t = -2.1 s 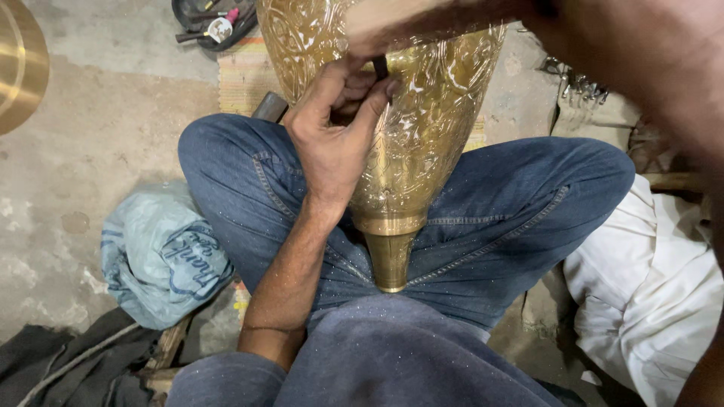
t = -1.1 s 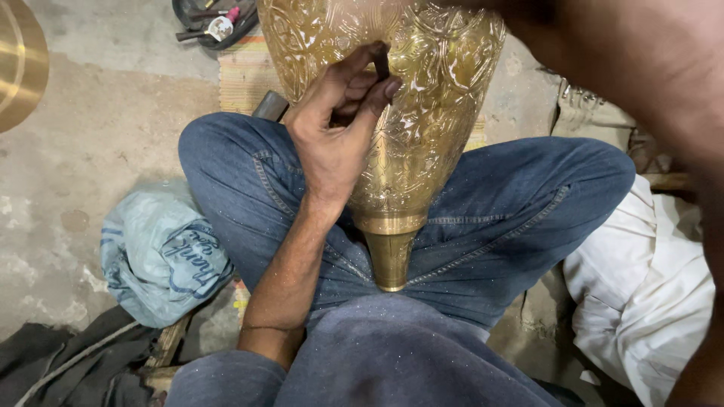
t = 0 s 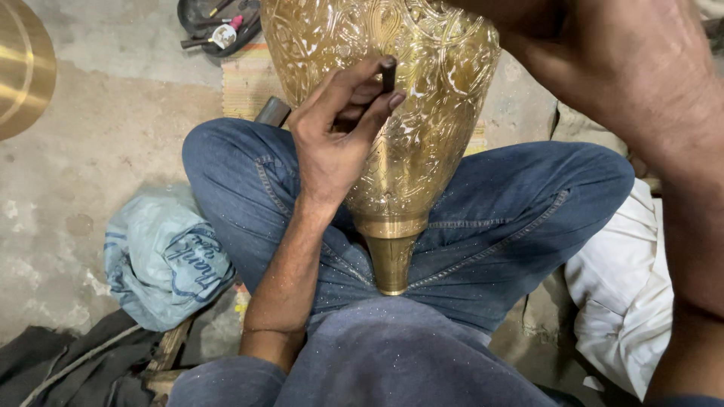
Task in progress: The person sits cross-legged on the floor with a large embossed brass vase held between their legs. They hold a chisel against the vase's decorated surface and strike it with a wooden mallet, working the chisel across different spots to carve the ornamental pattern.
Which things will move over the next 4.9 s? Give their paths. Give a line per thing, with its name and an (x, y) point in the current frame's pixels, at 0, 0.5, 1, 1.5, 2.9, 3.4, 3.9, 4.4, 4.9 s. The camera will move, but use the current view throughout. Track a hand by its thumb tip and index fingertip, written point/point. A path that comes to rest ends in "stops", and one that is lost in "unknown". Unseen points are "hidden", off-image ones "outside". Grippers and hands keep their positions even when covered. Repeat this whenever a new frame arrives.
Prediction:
dark metal chisel: (388, 76) (379, 64) (419, 62) (410, 62) (405, 64) (408, 63) (409, 64) (412, 60) (414, 60)
wooden block mallet: (509, 14) (470, 10) outside (590, 5) (475, 15) (595, 7) (477, 24) (500, 9) (523, 19)
left hand: (391, 99)/(380, 68) (388, 79)/(372, 48) (410, 85)/(418, 45) (404, 91)/(406, 44) (399, 93)/(397, 55) (404, 91)/(401, 49) (406, 89)/(398, 58) (407, 88)/(401, 58) (410, 89)/(408, 44)
right hand: (515, 34)/(540, 20) (537, 25)/(555, 6) (535, 17)/(564, 10) (536, 6)/(569, 5) (498, 35)/(521, 2) (544, 7)/outside (517, 52)/(542, 12) (504, 47)/(519, 30) (487, 48)/(513, 21)

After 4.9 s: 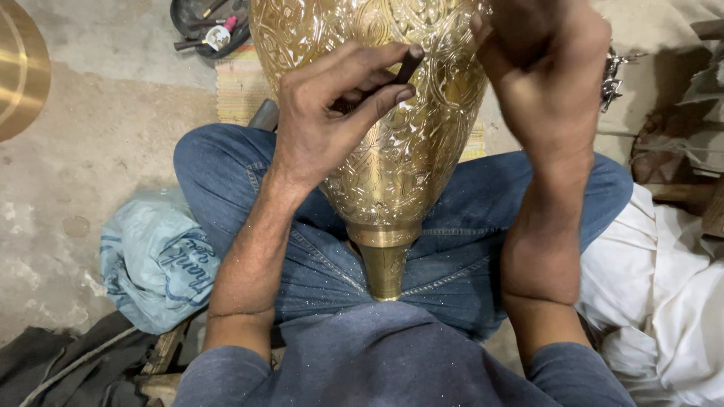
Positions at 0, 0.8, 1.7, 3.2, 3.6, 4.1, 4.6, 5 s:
dark metal chisel: (408, 66) (407, 66) (406, 72) (405, 66) (405, 68) (405, 77) (367, 47) (401, 60)
wooden block mallet: (523, 23) (553, 25) (478, 30) (517, 12) (467, 26) (460, 33) (503, 6) outside
left hand: (404, 95)/(401, 50) (406, 94)/(404, 47) (400, 97)/(397, 64) (400, 94)/(399, 49) (400, 96)/(397, 55) (401, 99)/(399, 65) (388, 73)/(383, 34) (396, 86)/(391, 43)
right hand: (485, 52)/(511, 25) (502, 39)/(534, 22) (546, 16)/outside outside (513, 48)/(526, 18) (494, 37)/(535, 26) (536, 43)/(553, 5) outside

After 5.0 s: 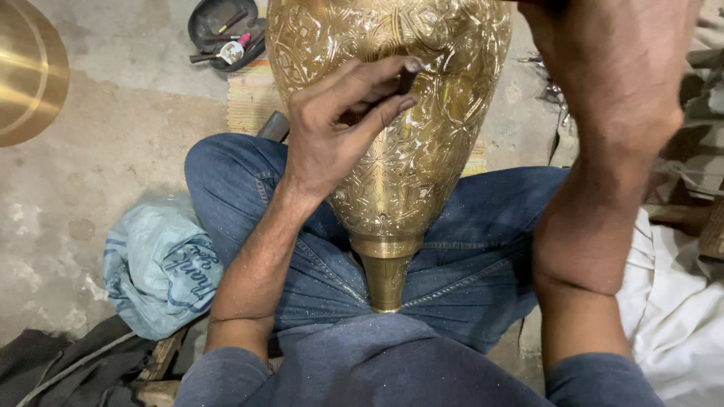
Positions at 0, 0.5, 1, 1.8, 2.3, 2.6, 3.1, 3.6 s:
wooden block mallet: (537, 3) (441, 37) (453, 33) (446, 42) (553, 32) (457, 48) (459, 32) (525, 24)
left hand: (402, 103)/(399, 63) (400, 111)/(395, 85) (404, 110)/(398, 75) (405, 108)/(404, 75) (405, 109)/(404, 68) (399, 111)/(394, 88) (402, 107)/(398, 73) (397, 103)/(391, 65)
right hand: (553, 26)/outside (482, 43)/(513, 29) (502, 46)/(506, 24) (548, 38)/(551, 39) (565, 16)/(570, 16) (567, 5)/(560, 17) (532, 17)/(545, 7) (528, 42)/(549, 20)

